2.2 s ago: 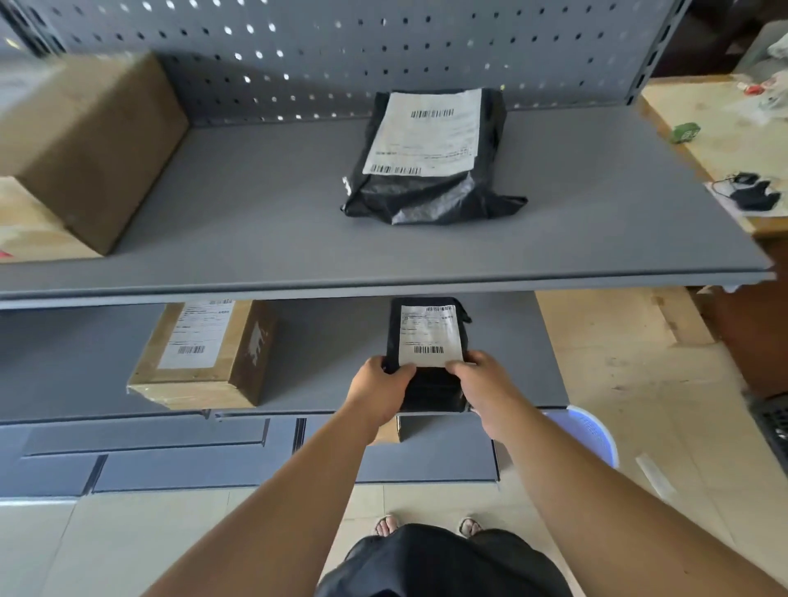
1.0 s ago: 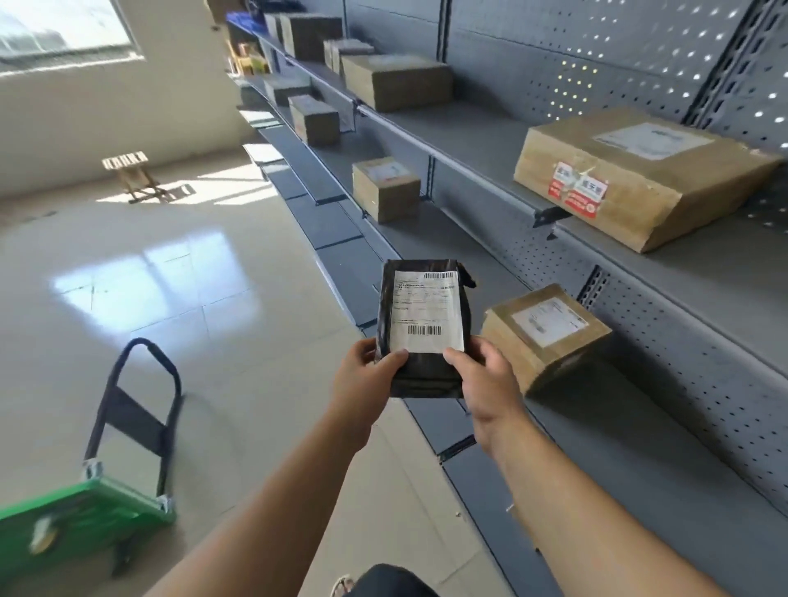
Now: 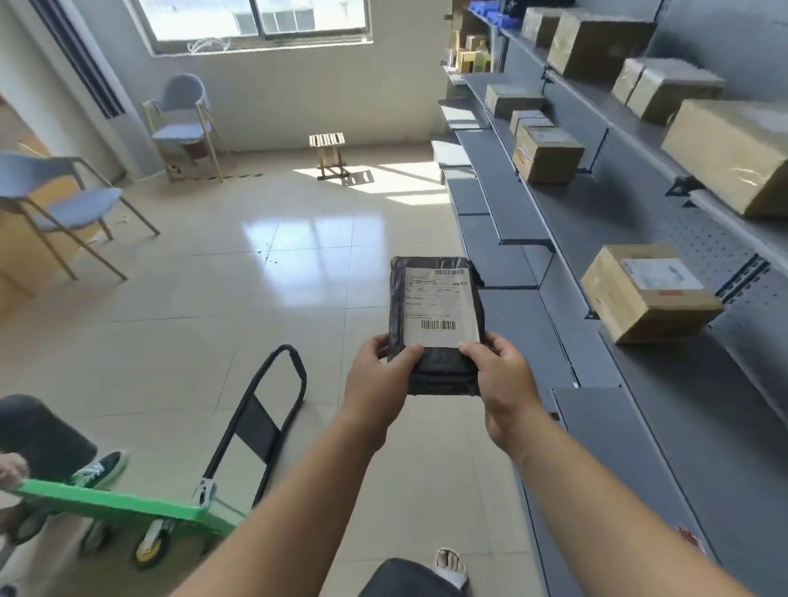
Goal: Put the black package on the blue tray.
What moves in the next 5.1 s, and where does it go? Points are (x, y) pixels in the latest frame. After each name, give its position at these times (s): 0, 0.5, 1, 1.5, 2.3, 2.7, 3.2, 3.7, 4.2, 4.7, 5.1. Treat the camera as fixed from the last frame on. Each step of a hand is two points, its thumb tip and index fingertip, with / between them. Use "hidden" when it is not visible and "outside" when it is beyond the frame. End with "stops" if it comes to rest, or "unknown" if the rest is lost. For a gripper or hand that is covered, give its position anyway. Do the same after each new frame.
black boxy package with white label: (436, 325) (393, 213) (380, 134) (389, 83) (375, 41) (396, 23) outside outside outside outside outside
left hand: (417, 343)/(405, 335) (384, 216)/(373, 219) (367, 133)/(362, 137) (380, 81)/(374, 86) (366, 41)/(364, 41) (389, 21)/(389, 25) outside/(415, 4) outside outside outside outside
right hand: (462, 346)/(457, 335) (413, 220)/(411, 214) (391, 137)/(390, 134) (399, 81)/(399, 82) (380, 40)/(381, 42) (401, 22)/(403, 25) outside outside outside outside outside

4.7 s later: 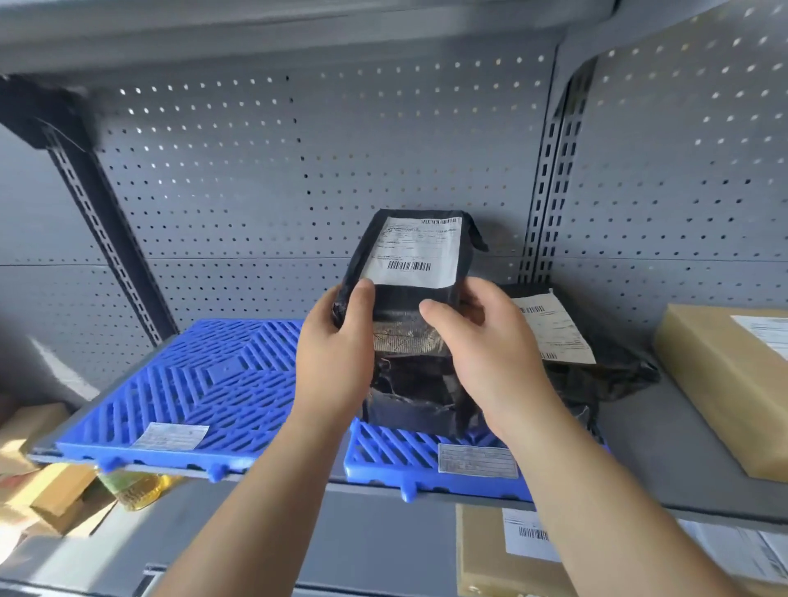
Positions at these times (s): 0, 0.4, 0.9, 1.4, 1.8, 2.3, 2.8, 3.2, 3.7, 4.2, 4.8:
black boxy package with white label: (410, 277) (407, 283) (400, 301) (416, 308) (416, 308) hidden hidden hidden hidden hidden hidden
left hand: (365, 283)/(381, 291) (373, 285)/(373, 282) (362, 287)/(357, 270) (419, 298)/(407, 266) (684, 372)/(652, 313) outside unknown
right hand: (426, 302)/(426, 290) (419, 300)/(437, 283) (431, 294)/(469, 268) (478, 307)/(507, 272) (731, 397)/(774, 341) unknown

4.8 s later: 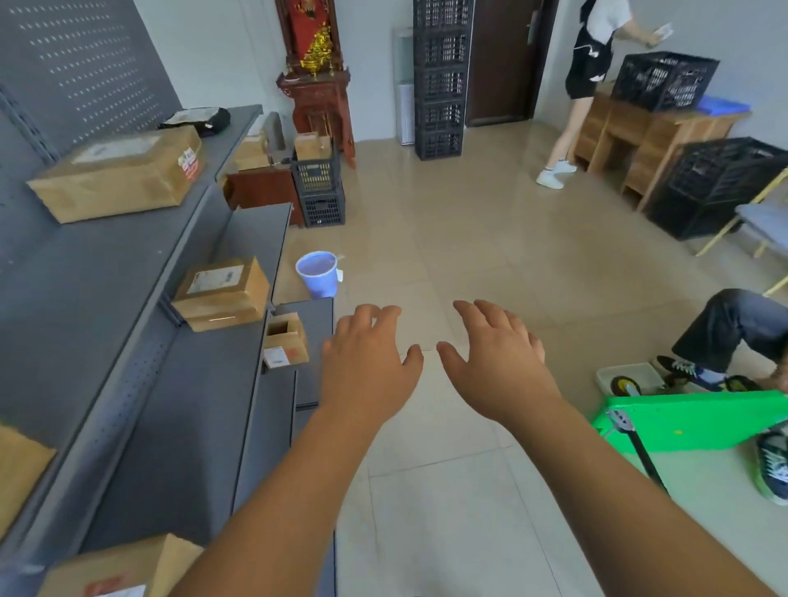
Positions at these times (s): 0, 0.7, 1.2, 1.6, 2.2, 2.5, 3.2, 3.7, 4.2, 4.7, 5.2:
black soft package with white label: (197, 121) (197, 121) (197, 121) (197, 121) (197, 121) (197, 121) (198, 117) (200, 101) (256, 100) (403, 161) (450, 223)
left hand: (414, 341)/(395, 306) (375, 191)/(361, 180) (333, 143)/(325, 136) (313, 124)/(306, 117) (247, 95)/(230, 87) (203, 104)/(184, 100) (193, 120)/(194, 122) (199, 99)/(186, 98) (267, 96)/(254, 98) (420, 158)/(424, 161) (469, 210)/(477, 214)
right hand: (442, 339)/(458, 298) (389, 177)/(394, 160) (351, 139)/(357, 125) (332, 123)/(334, 108) (259, 94)/(249, 83) (216, 94)/(207, 90) (201, 112)/(197, 110) (198, 93)/(185, 86) (245, 86)/(231, 85) (380, 151)/(385, 144) (421, 219)/(428, 224)

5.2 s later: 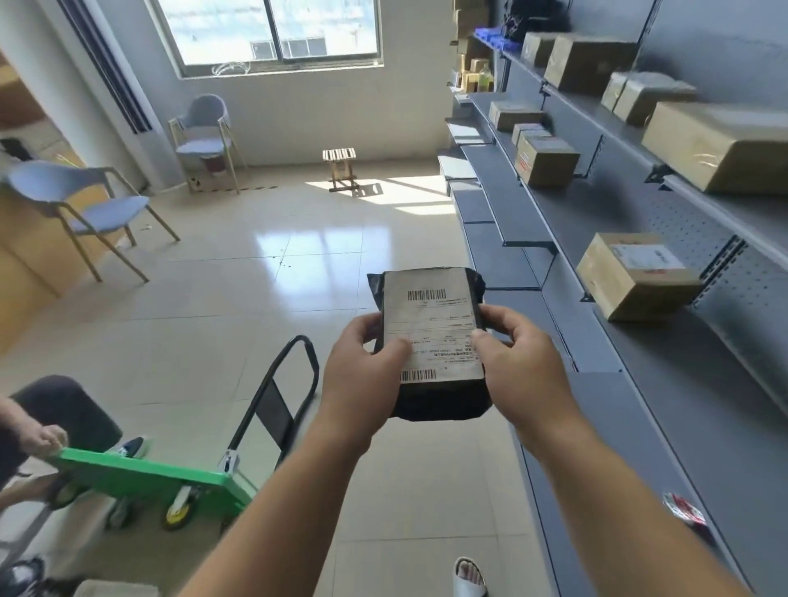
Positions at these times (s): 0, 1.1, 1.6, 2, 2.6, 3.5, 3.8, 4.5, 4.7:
black soft package with white label: (432, 341) (404, 153) (412, 118) (401, 98) (403, 82) (445, 62) (469, 50) (547, 25) (557, 28)
left hand: (398, 339)/(396, 313) (385, 126)/(382, 120) (398, 93)/(396, 87) (391, 73)/(389, 67) (390, 55)/(389, 51) (432, 35)/(432, 30) (449, 20)/(451, 18) outside outside
right hand: (482, 330)/(474, 306) (422, 125)/(420, 119) (427, 91)/(425, 85) (415, 74)/(412, 71) (410, 57)/(408, 50) (449, 32)/(449, 30) (462, 16)/(465, 13) outside outside

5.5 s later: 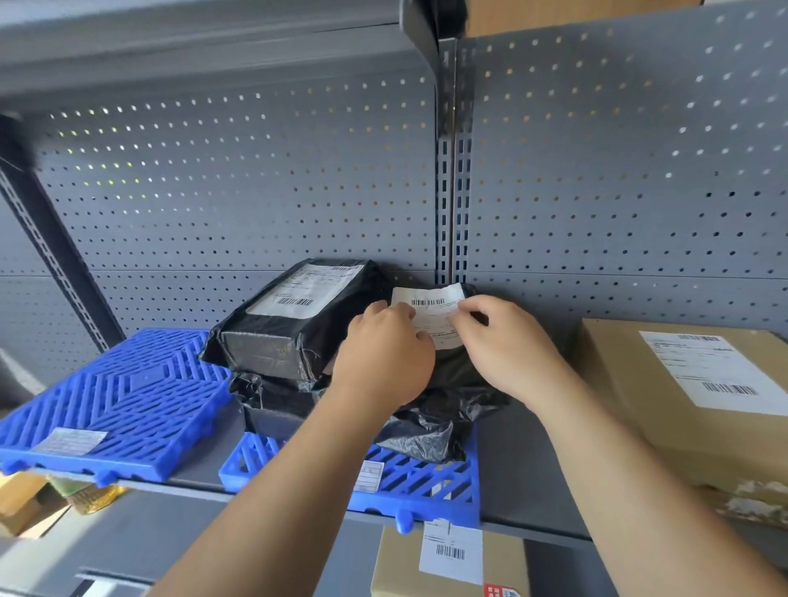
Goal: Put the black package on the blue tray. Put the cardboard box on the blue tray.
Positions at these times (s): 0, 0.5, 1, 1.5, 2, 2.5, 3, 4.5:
left hand: (419, 331)/(409, 309) (435, 334)/(414, 301) (480, 421)/(467, 362) outside unknown
right hand: (455, 309)/(454, 299) (471, 323)/(474, 297) (546, 415)/(560, 369) outside unknown

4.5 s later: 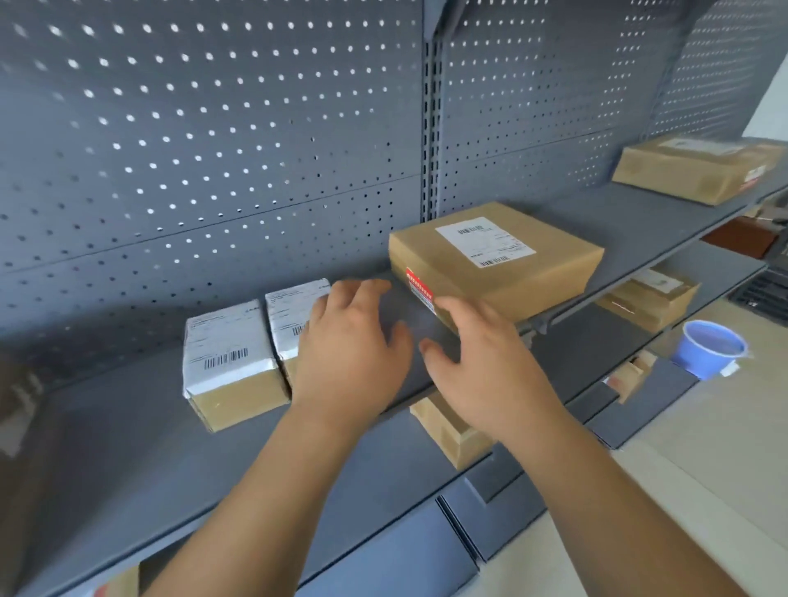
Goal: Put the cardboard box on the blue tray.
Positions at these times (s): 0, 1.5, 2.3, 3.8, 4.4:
small cardboard box with white label: (232, 364) (244, 346) (218, 412) hidden hidden
small cardboard box with white label: (299, 322) (340, 298) (323, 332) hidden hidden
left hand: (398, 325)/(382, 284) (289, 348)/(236, 325) (283, 408)/(202, 382) unknown
right hand: (426, 339)/(436, 294) (329, 333)/(325, 313) (320, 371)/(300, 328) unknown

